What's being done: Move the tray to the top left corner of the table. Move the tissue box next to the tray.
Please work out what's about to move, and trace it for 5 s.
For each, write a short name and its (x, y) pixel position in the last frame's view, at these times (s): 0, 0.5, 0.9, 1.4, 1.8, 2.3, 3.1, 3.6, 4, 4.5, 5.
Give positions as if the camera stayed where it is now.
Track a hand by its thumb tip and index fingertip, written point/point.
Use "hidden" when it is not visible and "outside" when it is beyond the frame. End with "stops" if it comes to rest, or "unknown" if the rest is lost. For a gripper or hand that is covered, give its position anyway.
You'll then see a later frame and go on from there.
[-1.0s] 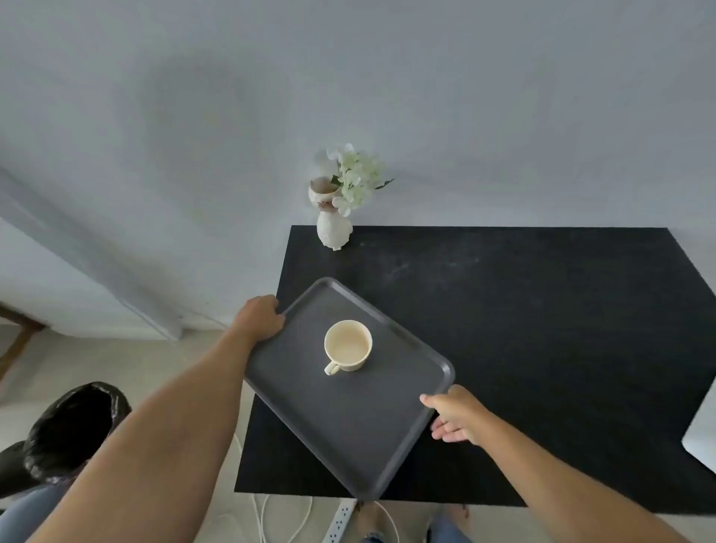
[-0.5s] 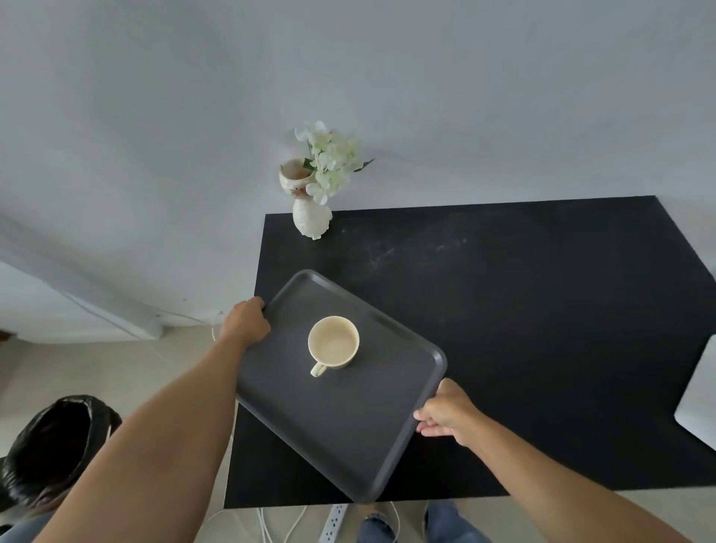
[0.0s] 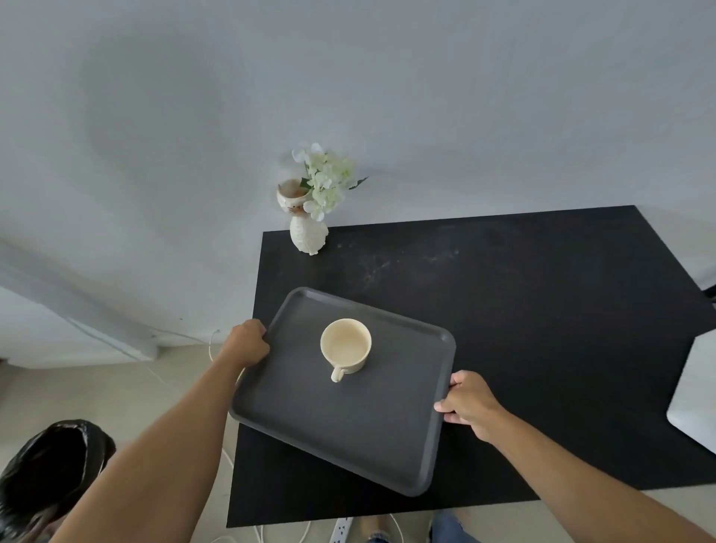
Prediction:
gray rectangular tray: (347, 385) (389, 358) (414, 326) (428, 286) (420, 276) (417, 271) (412, 269) stops
cream mug: (346, 346) (382, 321) (406, 292) (419, 259) (412, 251) (408, 246) (406, 244) stops
left hand: (258, 348)/(263, 341) (284, 351)/(285, 350) (314, 325)/(315, 323) (342, 289)/(339, 286) (339, 279)/(338, 274) (337, 272)/(337, 270) (335, 269)/(335, 269) (345, 264)/(340, 265) (359, 266)/(355, 268) (413, 284)/(409, 290) (540, 328)/(519, 332)
right hand: (438, 409)/(440, 388) (488, 361)/(483, 343) (506, 319)/(500, 307) (506, 273)/(502, 264) (494, 266)/(488, 258) (486, 261)/(482, 254) (483, 259)/(479, 253) (482, 257)/(488, 241) (508, 256)/(509, 238) (583, 278)/(588, 255) outside

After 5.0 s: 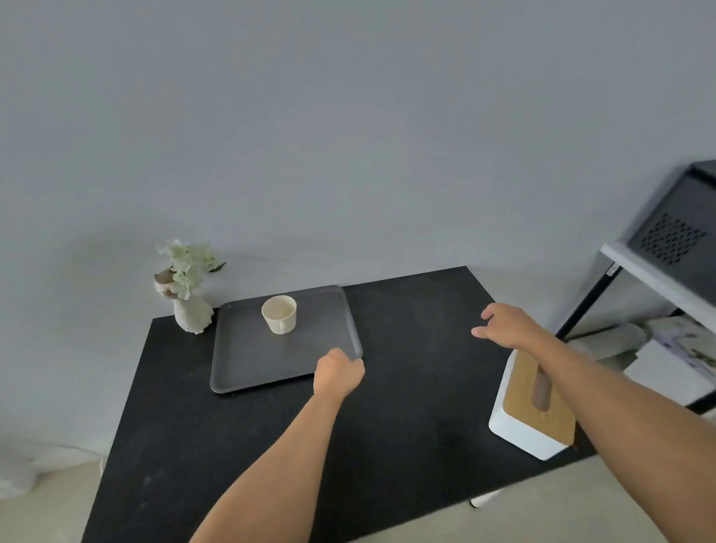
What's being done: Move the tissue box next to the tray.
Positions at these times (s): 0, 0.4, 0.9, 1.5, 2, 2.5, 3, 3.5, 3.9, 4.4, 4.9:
white tissue box with wooden lid: (536, 397) (536, 397) (542, 392) (519, 389) (464, 347) (417, 303) (396, 282) (393, 277) (390, 279) stops
left hand: (356, 361)/(346, 369) (465, 396)/(438, 397) (530, 409)/(507, 423) (514, 409)/(493, 404) (446, 366)/(442, 351) (387, 314)/(392, 301) (369, 283)/(371, 279) (369, 277)/(369, 272) (366, 276)/(366, 273) stops
right hand: (473, 330)/(484, 317) (547, 339)/(554, 333) (555, 345)/(557, 338) (554, 358)/(547, 351) (507, 330)/(502, 321) (454, 294)/(453, 282) (428, 272)/(428, 264) (422, 267)/(422, 260) (419, 268)/(419, 262) stops

